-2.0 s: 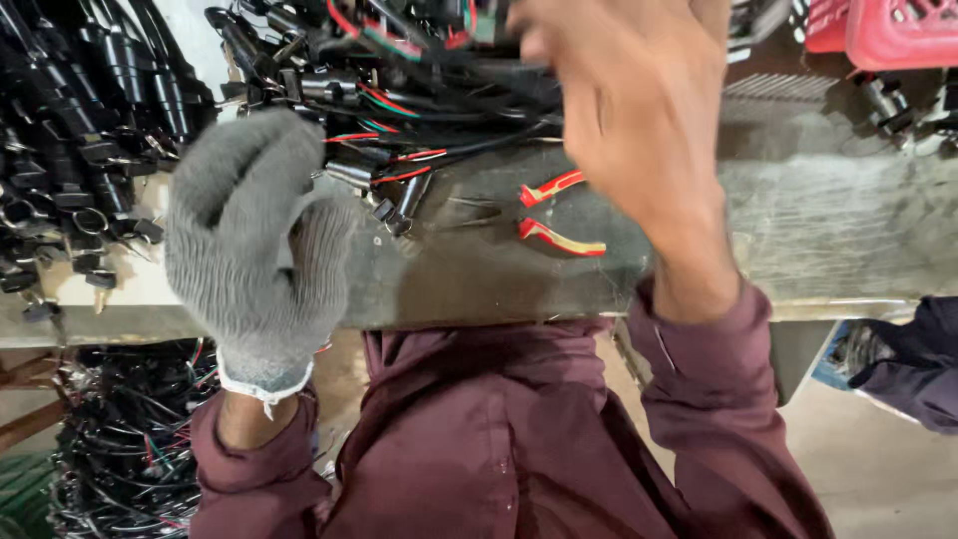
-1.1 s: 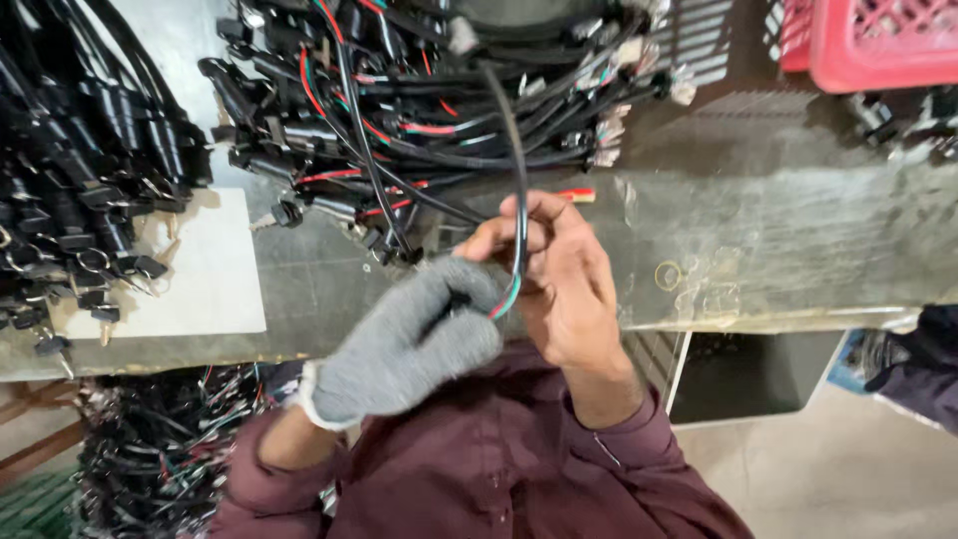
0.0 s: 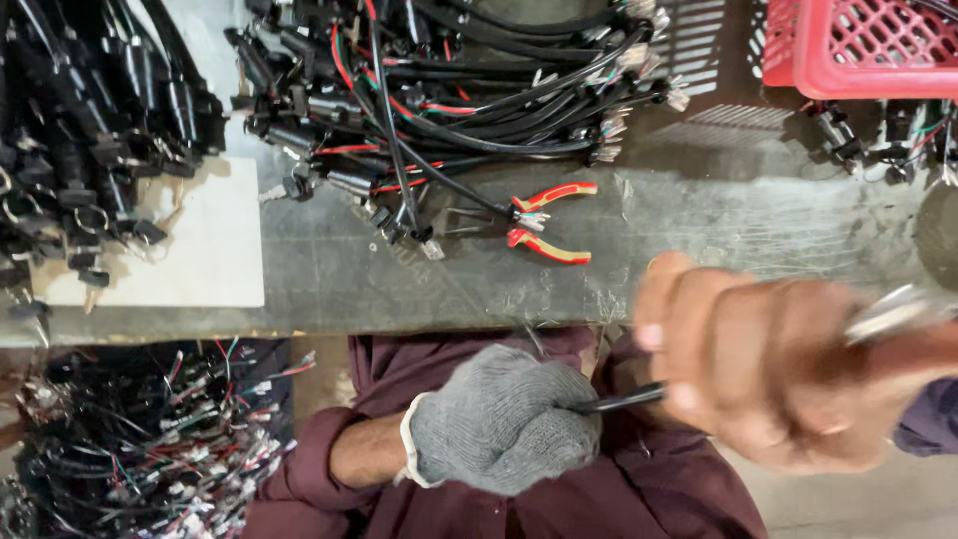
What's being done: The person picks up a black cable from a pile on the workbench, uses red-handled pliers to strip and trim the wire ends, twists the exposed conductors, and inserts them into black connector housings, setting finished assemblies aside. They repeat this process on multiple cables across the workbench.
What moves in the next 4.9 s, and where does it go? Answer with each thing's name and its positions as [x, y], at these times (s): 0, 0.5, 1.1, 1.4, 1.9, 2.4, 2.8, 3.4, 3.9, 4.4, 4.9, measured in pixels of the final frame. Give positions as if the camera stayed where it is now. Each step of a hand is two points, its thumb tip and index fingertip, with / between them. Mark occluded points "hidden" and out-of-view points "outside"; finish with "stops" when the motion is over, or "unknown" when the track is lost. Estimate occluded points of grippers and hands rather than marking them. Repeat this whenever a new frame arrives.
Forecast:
red and yellow pliers: [525, 222] [525, 222] [525, 222] [525, 222] [525, 222] [525, 222] [525, 222] [622, 289] [521, 276] [533, 302] [518, 293]
black cable with key switch: [614, 401] [459, 206] [352, 264] [392, 223] [389, 245] [401, 296] [384, 191] [564, 242] [532, 248] [545, 237] [535, 221]
left hand: [585, 448]/[586, 430] [449, 279]/[472, 249] [485, 311]/[450, 248] [477, 316]/[465, 261] [508, 336]/[508, 277] [475, 348]/[482, 335] [433, 266]/[449, 239] [469, 338]/[474, 297] [469, 335]/[459, 256] [474, 327]/[471, 270] [488, 333]/[474, 254]
right hand: [831, 361]/[688, 389] [526, 260]/[504, 238] [507, 294]/[491, 259] [499, 297]/[490, 259] [491, 318]/[491, 318] [474, 353]/[447, 299] [477, 288]/[526, 220] [583, 296]/[579, 263] [477, 273]/[521, 258] [506, 300]/[537, 281] [499, 309]/[519, 271]

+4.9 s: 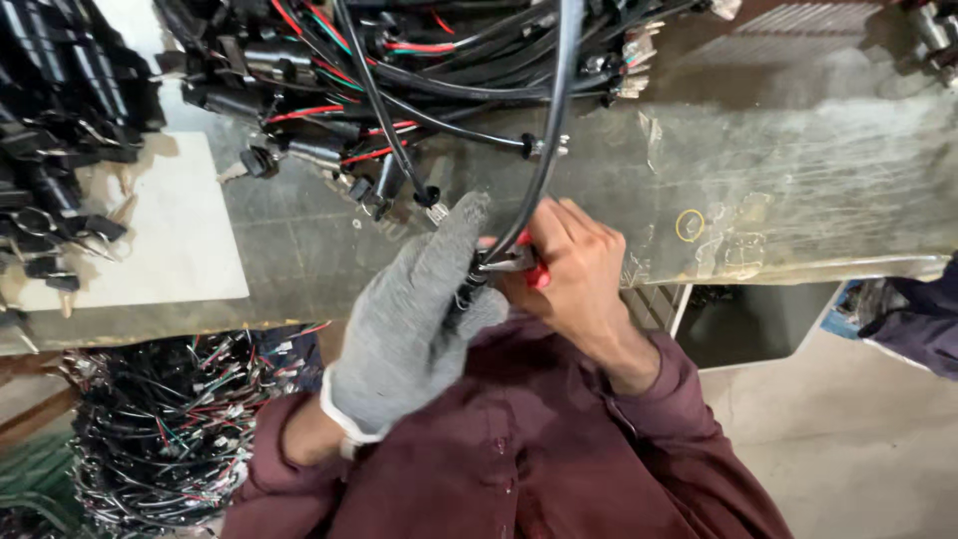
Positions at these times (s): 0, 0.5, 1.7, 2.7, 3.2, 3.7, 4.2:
red and yellow pliers: [524, 260] [576, 164] [589, 158] stops
black cable with key switch: [539, 180] [95, 249] hidden hidden hidden hidden hidden
black cable with key switch: [365, 75] [365, 75] [428, 305] [591, 359] [362, 222] [328, 219] [373, 198]
left hand: [491, 311]/[468, 226] [228, 255]/[181, 188] [451, 253]/[468, 220] [566, 384]/[573, 335] [448, 240]/[439, 201] [457, 252]/[374, 147] [491, 271]/[474, 210]
right hand: [504, 274]/[524, 233] [510, 211]/[590, 146] [477, 354]/[455, 349] outside/[800, 446] [483, 238]/[477, 214] [497, 249]/[463, 199] [497, 248]/[485, 250]

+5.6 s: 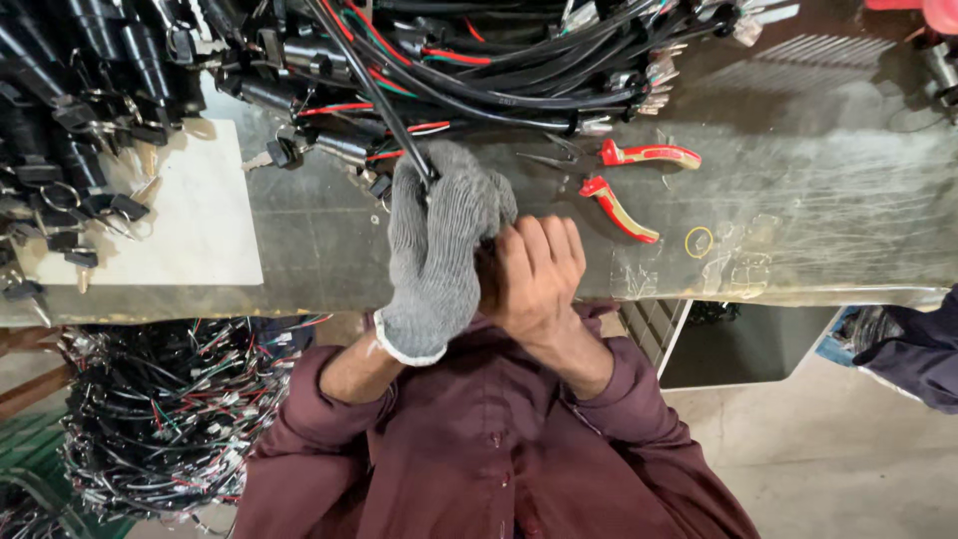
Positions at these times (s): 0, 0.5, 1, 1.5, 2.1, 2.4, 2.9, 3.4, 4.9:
black cable with key switch: [404, 142] [361, 121] [407, 132] [661, 310] [927, 188] [938, 158] stops
black cable with key switch: hidden hidden hidden hidden hidden [469, 82] outside [576, 184] [460, 194]
left hand: [462, 225]/[458, 195] [419, 178]/[437, 189] [450, 209]/[459, 181] [620, 377]/[645, 270] [476, 282]/[481, 235] [503, 305]/[510, 264] [380, 241]/[370, 209] [512, 315]/[513, 275] [466, 264]/[486, 218]
right hand: [484, 251]/[504, 244] [503, 270]/[515, 285] [501, 270]/[518, 276] [589, 348]/[592, 318] [854, 164]/[926, 138] [457, 124]/[478, 76] [514, 87]/[486, 60] [565, 219]/[530, 214] [557, 247]/[537, 206]

